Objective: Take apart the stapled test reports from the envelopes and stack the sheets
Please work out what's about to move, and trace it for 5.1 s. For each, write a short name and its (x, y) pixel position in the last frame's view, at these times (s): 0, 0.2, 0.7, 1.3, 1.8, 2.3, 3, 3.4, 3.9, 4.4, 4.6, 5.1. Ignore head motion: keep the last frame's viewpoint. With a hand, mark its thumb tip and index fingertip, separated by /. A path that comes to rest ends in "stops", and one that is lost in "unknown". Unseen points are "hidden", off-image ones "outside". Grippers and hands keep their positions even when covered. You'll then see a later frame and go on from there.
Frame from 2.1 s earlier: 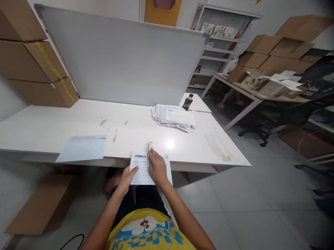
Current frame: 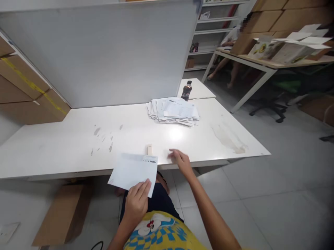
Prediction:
cream stapler: (150, 150) (150, 150) (150, 150) (150, 150) (149, 149) (151, 155) (151, 154) (151, 155) (150, 154) (148, 161) stops
pale blue report with small logo: (134, 173) (145, 178) (156, 184) (167, 177) (173, 165) (180, 111) (175, 107) (172, 104) hidden hidden hidden hidden
bunch of test reports: hidden hidden hidden hidden hidden hidden hidden hidden (167, 106) (137, 132) (119, 143) (100, 156)
left hand: (142, 195)/(151, 183) (159, 197)/(168, 187) (166, 201)/(172, 191) (156, 171)/(155, 157) (155, 168)/(156, 155) (155, 162)/(154, 147) (153, 162)/(153, 148) (152, 163)/(153, 148) (152, 163)/(153, 148) (119, 144)/(122, 139) (103, 150)/(107, 146) (73, 170)/(67, 167)
right hand: (173, 152)/(168, 150) (169, 183)/(163, 179) (176, 184)/(172, 178) (181, 175)/(177, 168) (191, 160)/(186, 155) (193, 112)/(195, 110) (173, 115)/(173, 108) (172, 112)/(169, 107) (176, 111)/(173, 103) (151, 136)/(141, 128) (130, 146)/(120, 142) (115, 160)/(115, 149)

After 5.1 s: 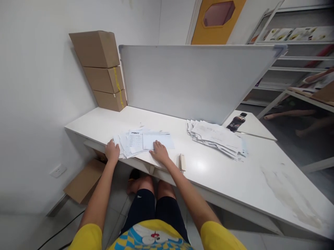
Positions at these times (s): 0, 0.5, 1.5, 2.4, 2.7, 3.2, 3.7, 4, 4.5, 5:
cream stapler: (183, 162) (183, 162) (183, 162) (183, 162) (183, 162) (183, 162) (186, 156) (184, 156) (184, 163) (178, 162)
pale blue report with small logo: (158, 141) (159, 145) (153, 165) (152, 181) (175, 190) (200, 196) (209, 186) (209, 183) (236, 172) (222, 135)
left hand: (121, 144)/(118, 140) (143, 154)/(144, 149) (139, 166)/(134, 163) (138, 181)/(137, 177) (157, 186)/(156, 178) (180, 185)/(179, 178) (184, 171)/(188, 163) (174, 170)/(186, 164) (185, 170)/(191, 158) (183, 171)/(187, 156)
right hand: (150, 151)/(152, 143) (150, 153)/(152, 145) (151, 178)/(146, 173) (170, 192)/(169, 187) (191, 209)/(189, 204) (221, 217)/(220, 210) (231, 203)/(230, 197) (230, 202)/(225, 196) (237, 184)/(233, 189) (221, 143)/(221, 145)

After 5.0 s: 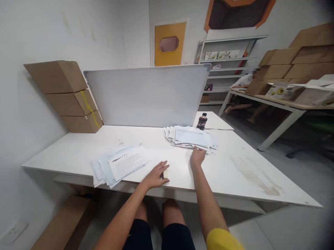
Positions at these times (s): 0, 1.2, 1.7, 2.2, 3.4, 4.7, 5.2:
white test report: (128, 162) (143, 171) (132, 170) (141, 178) (168, 224) (191, 201) (202, 163)
left hand: (168, 182)/(169, 166) (136, 190)/(139, 178) (118, 186)/(124, 177) (120, 187)/(126, 180) (145, 207)/(147, 207) (170, 189)/(170, 178) (136, 180)/(127, 167)
right hand: (195, 144)/(196, 146) (181, 181)/(183, 173) (180, 182)/(182, 172) (181, 182)/(182, 173) (180, 238)/outside (193, 216)/(193, 232) (210, 172)/(210, 178)

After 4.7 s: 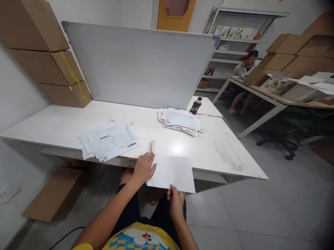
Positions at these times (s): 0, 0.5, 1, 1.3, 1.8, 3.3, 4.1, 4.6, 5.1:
white test report: (171, 173) (186, 143) (184, 121) (185, 120) (185, 120) (185, 120) (185, 120) (185, 120) hidden
pale blue report with printed table: (119, 141) (118, 138) (120, 147) (119, 145) (126, 156) (161, 176) (170, 170) (187, 147) (183, 121)
report with PONY Testing Report cover: hidden hidden hidden (113, 138) (113, 138) (113, 138) (113, 138) (113, 138) (121, 146)
left hand: (155, 164)/(156, 155) (123, 156)/(115, 144) (107, 163)/(110, 152) (106, 160)/(110, 152) (104, 171)/(112, 160) (146, 167)/(147, 168) (149, 159)/(156, 150) (139, 154)/(142, 141) (114, 162)/(123, 153)
right hand: (171, 184)/(169, 194) (191, 151)/(191, 156) (186, 129)/(187, 132) (185, 147)/(186, 147) (157, 174)/(156, 174) (178, 175)/(178, 168) (188, 173)/(187, 164) (203, 149)/(201, 143) (193, 126)/(196, 122)

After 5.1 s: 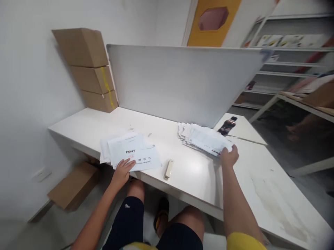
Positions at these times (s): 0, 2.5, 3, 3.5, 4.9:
report with PONY Testing Report cover: (136, 155) (156, 221) (160, 221) (160, 224) (163, 217)
left hand: (127, 171)/(137, 164) (126, 216)/(134, 210) (133, 224)/(132, 197) (132, 220)/(131, 203) (139, 219)/(134, 211)

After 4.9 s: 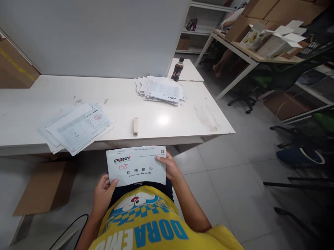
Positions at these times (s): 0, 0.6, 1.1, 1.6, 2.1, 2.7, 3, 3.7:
report with PONY Testing Report cover: (137, 167) (134, 175) (146, 156) (153, 149) (153, 146) (168, 108) (164, 95) (163, 94)
report with table and round red stamp: (83, 128) (83, 128) (83, 128) (83, 128) (83, 128) (79, 132) (86, 134) (113, 148)
left hand: (120, 179)/(114, 177) (119, 171)/(113, 162) (128, 158)/(128, 155) (129, 143)/(132, 135) (129, 143)/(138, 132) (98, 140)/(93, 127) (85, 154)/(88, 142) (121, 164)/(124, 153)
right hand: (157, 157)/(153, 147) (153, 171)/(151, 158) (161, 157)/(161, 151) (168, 148)/(167, 143) (166, 145)/(165, 139) (181, 109)/(179, 106) (175, 95)/(176, 93) (127, 155)/(126, 149)

